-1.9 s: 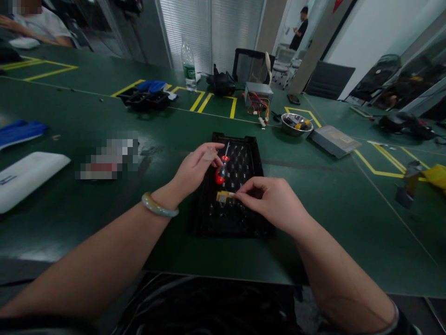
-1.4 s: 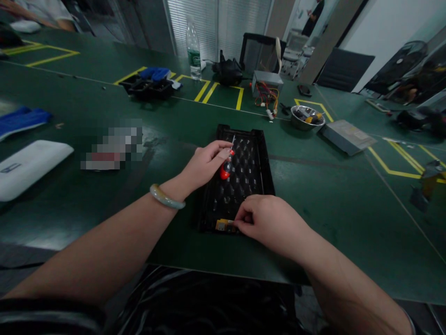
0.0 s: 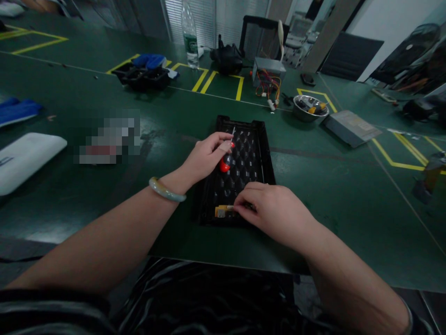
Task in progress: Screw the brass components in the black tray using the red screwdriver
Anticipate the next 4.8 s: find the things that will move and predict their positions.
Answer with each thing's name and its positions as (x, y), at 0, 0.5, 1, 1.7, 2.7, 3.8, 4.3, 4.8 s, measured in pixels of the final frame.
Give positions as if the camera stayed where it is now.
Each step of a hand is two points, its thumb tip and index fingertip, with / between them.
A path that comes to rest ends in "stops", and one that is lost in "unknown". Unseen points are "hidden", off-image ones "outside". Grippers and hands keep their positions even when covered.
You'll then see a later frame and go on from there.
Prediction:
red and black screwdriver: (229, 153) (229, 153) (229, 154) (229, 154) (229, 152) (230, 155) (238, 152) (349, 162)
brass-colored connector board: (227, 211) (229, 219) (227, 220) (227, 219) (227, 220) (233, 221) stops
left hand: (229, 143)/(233, 139) (230, 143)/(233, 139) (229, 143)/(233, 138) (230, 144)/(234, 139) (230, 144)/(233, 139) (232, 171)/(236, 148) (237, 162)/(242, 129) unknown
right hand: (239, 207)/(239, 208) (239, 213)/(240, 217) (237, 213)/(237, 216) (240, 215)/(240, 217) (237, 217)/(238, 218) (255, 182)/(250, 183) (250, 176)/(246, 147) (311, 166)/(303, 165)

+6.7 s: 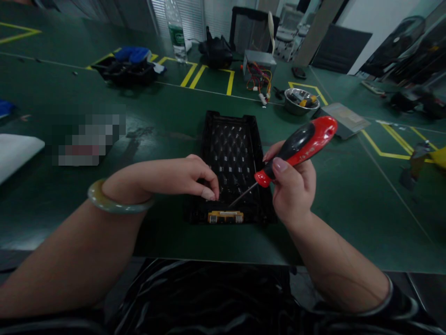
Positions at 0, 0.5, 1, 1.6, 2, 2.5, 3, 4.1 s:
red and black screwdriver: (289, 154) (282, 156) (284, 158) (273, 178) (271, 177) (259, 166) hidden (293, 155)
left hand: (214, 198)/(216, 200) (212, 206)/(210, 210) (212, 207)/(207, 209) (211, 202)/(208, 205) (212, 203)/(207, 206) (211, 202)/(208, 205) (211, 203)/(206, 205) (220, 186)/(218, 186)
right hand: (273, 159)/(269, 158) (264, 167)/(260, 163) (265, 167)/(260, 163) (243, 199)/(246, 205) (242, 199)/(247, 203) (234, 201)/(266, 140) unknown

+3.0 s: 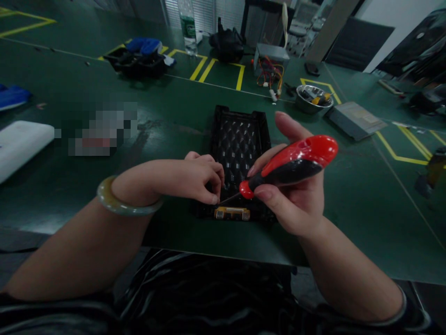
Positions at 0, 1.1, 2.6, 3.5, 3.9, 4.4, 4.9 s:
red and black screwdriver: hidden (310, 153) (338, 149) (335, 153) (333, 155) (330, 150) (332, 149)
brass-colored connector board: (232, 213) (232, 213) (239, 215) (241, 216) (241, 216) (233, 214) (234, 214)
left hand: (218, 199)/(213, 201) (228, 182)/(225, 182) (245, 204)/(242, 207) (247, 206)/(241, 208) (247, 205)/(240, 206) (245, 196)/(244, 195) (243, 207)/(244, 208)

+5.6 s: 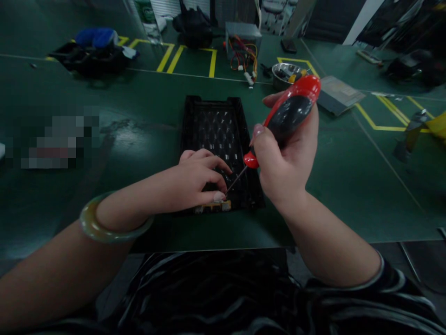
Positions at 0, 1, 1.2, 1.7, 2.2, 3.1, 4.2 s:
red and black screwdriver: (280, 123) (282, 123) (282, 121) (289, 127) (285, 137) (268, 136) (298, 97)
right hand: (253, 128)/(271, 102) (254, 133)/(270, 100) (255, 133)/(271, 101) (258, 147)/(277, 104) (248, 163)/(267, 109) (236, 175)/(233, 130) (279, 119)/(316, 60)

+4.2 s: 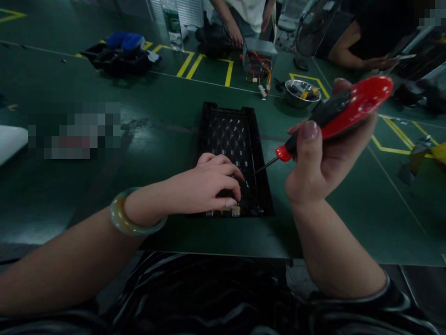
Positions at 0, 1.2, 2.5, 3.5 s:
red and black screwdriver: (324, 123) (310, 126) (341, 132) (353, 138)
left hand: (238, 203)/(237, 202) (236, 180)/(236, 175) (244, 201)/(244, 203) (246, 203)/(243, 204)
right hand: (304, 139)/(343, 94) (294, 135)/(328, 102) (343, 128)/(358, 102) (357, 134)/(377, 104)

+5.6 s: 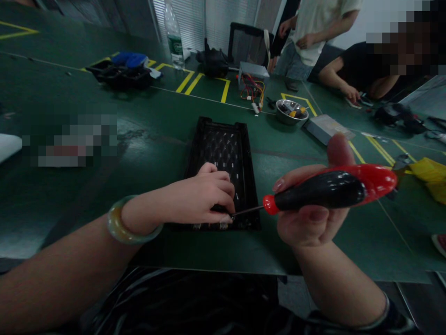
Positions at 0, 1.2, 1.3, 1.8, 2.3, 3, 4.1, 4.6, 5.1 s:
red and black screwdriver: (317, 191) (297, 178) (290, 173) (294, 184) (294, 180) (337, 169) (231, 173) stops
right hand: (300, 213)/(348, 134) (283, 198)/(309, 145) (288, 191)/(299, 159) (266, 220)/(269, 160) (284, 201)/(303, 133) (338, 170)/(347, 135) (246, 183)/(223, 180) (249, 168)/(256, 152) (247, 170)/(248, 166)

